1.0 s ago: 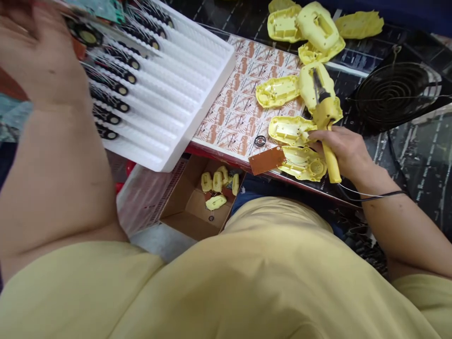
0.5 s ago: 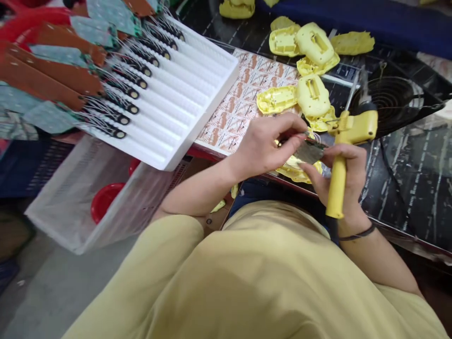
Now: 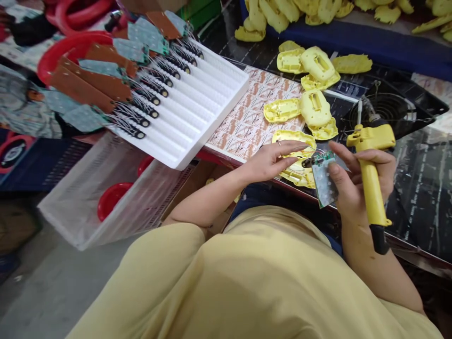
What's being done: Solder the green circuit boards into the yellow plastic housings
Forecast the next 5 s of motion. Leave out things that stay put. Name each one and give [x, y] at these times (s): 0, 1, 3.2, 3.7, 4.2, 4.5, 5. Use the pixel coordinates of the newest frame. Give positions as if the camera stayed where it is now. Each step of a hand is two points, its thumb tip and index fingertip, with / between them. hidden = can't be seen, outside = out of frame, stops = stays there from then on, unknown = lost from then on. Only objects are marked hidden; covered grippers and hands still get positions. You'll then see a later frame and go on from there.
yellow soldering gun: [369, 160] [375, 167] hidden [375, 181] [357, 187] [348, 190] [368, 189]
green circuit board with wires: [326, 179] [259, 149] hidden hidden hidden hidden [261, 137]
left hand: [301, 161]/[310, 153] [303, 129]/[300, 131] [292, 144]/[294, 147] [292, 143]/[295, 143] [291, 149]/[292, 152] stops
right hand: [325, 165]/[352, 163] [326, 172]/[337, 171] unknown

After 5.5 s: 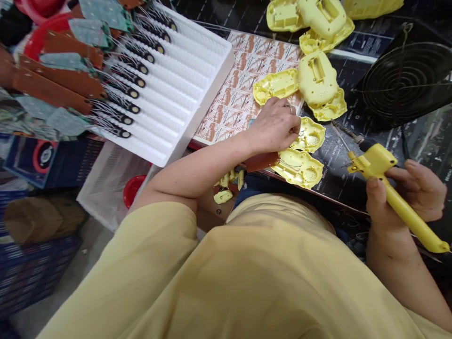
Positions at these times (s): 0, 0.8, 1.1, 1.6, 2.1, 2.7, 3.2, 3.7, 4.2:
yellow soldering gun: [385, 179] [392, 180] [399, 183] [412, 155] [345, 116] [353, 161] [343, 166] [338, 166] [338, 167]
green circuit board with wires: [252, 123] hidden hidden [218, 211] stops
brown-backed circuit board with wires: [261, 161] [228, 167] hidden hidden hidden hidden hidden hidden hidden
yellow plastic housing: [308, 135] [252, 151] hidden hidden hidden hidden hidden hidden hidden
yellow plastic housing: [299, 168] [261, 185] hidden hidden hidden hidden hidden hidden hidden
yellow plastic housing: [275, 86] [275, 86] [275, 86] [275, 86] [275, 86] [275, 86] [278, 89] [282, 76] [290, 96]
yellow plastic housing: [317, 78] [317, 78] [317, 78] [325, 76] [308, 125] [303, 158] [302, 166] stops
yellow plastic housing: [329, 106] [329, 106] [329, 106] [335, 99] [320, 128] [297, 138] [291, 128] stops
left hand: [296, 136]/[292, 137] [232, 176]/[243, 157] unknown
right hand: [363, 179]/[407, 165] [375, 177]/[412, 167] [385, 186]/[424, 167] [364, 160]/[368, 150] [307, 144]/[321, 123] [329, 168]/[321, 163] [310, 181]/[316, 168] [311, 179]/[312, 170] [311, 181]/[312, 172]

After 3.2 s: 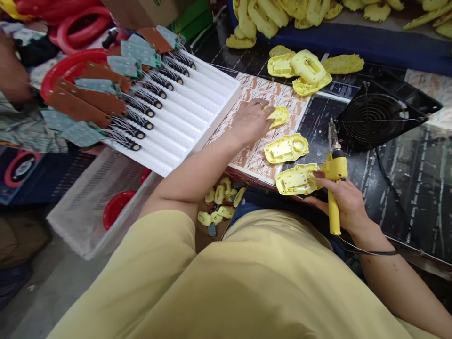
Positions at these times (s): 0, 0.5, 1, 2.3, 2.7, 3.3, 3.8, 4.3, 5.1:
yellow soldering gun: [334, 179] [330, 180] [330, 180] [341, 177] [335, 177] [325, 175] [369, 204] [367, 207] [366, 203]
yellow plastic housing: [277, 117] [280, 107] [287, 123] [296, 119] stops
green circuit board with wires: hidden hidden hidden hidden [122, 41] [212, 126] [267, 178] stops
left hand: [274, 123]/[277, 116] [276, 109]/[280, 103] [290, 140]/[287, 124] [133, 58]/[127, 56] [114, 3]/[131, 26] [284, 158]/[282, 160] [283, 166]/[287, 169] stops
right hand: [306, 193]/[311, 181] [307, 191]/[308, 182] [307, 194]/[308, 184] [318, 180]/[321, 170] [315, 180]/[314, 168] [302, 184]/[304, 175] [332, 213]/[339, 203] [349, 209]/[363, 197] [344, 206]/[353, 208]

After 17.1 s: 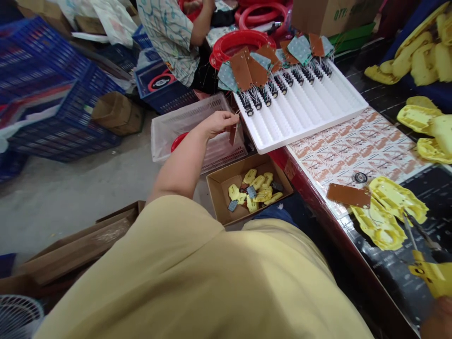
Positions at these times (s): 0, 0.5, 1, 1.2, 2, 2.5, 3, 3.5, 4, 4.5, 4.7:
yellow soldering gun: hidden hidden outside outside outside outside outside outside outside outside [430, 197]
brown-backed circuit board with wires: [234, 129] [254, 107] [383, 202] [441, 254] [449, 272] [449, 275] [442, 275] [428, 273] [420, 260] [352, 182] [345, 184]
white foam tray: [297, 104] [311, 92] [296, 107] stops
left hand: [248, 119]/[236, 122] [256, 82]/[258, 96] [389, 198]/[375, 188] [419, 235]/[392, 225] [449, 243]/[433, 234] outside/[391, 241] outside/[413, 239] outside/[415, 258] outside/[432, 242] [391, 191]/[394, 192] [378, 190]/[385, 196]

